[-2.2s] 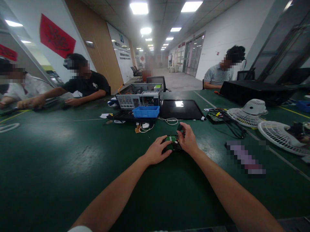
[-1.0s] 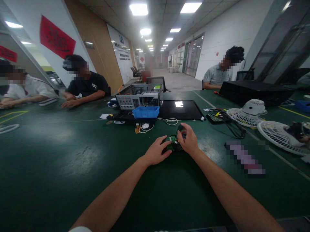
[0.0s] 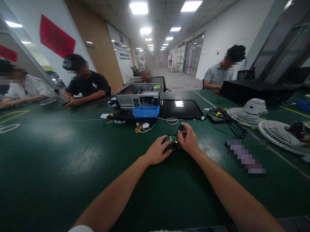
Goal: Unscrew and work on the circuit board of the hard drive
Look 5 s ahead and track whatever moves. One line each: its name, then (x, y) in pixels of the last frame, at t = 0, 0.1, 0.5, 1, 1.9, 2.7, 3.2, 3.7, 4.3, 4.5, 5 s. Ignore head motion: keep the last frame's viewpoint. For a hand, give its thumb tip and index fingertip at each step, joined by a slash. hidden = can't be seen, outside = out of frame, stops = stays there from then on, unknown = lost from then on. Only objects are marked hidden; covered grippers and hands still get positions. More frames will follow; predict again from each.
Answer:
left hand: (171, 151)/(173, 141) (171, 151)/(172, 141) (171, 152)/(173, 142) (171, 151)/(173, 142) (172, 151)/(171, 139) (172, 152)/(172, 140) (171, 152)/(172, 140) (169, 148)/(171, 141) (170, 147)/(167, 136) stops

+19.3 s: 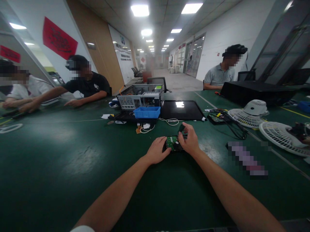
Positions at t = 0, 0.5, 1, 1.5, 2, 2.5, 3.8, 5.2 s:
green and black screwdriver: (181, 129) (182, 129) (183, 128) (182, 129) (184, 129) (185, 128) (184, 129) (195, 129)
left hand: (171, 148)/(168, 137) (171, 149)/(169, 137) (171, 148)/(168, 137) (171, 149)/(168, 137) (171, 148)/(168, 137) (171, 148)/(168, 137) (171, 148)/(168, 137) (149, 137)/(150, 134)
right hand: (181, 133)/(183, 123) (180, 133)/(183, 122) (181, 132)/(185, 122) (180, 131)/(184, 122) (180, 131)/(186, 122) (183, 131)/(186, 122) (182, 132)/(186, 121) (195, 131)/(194, 124)

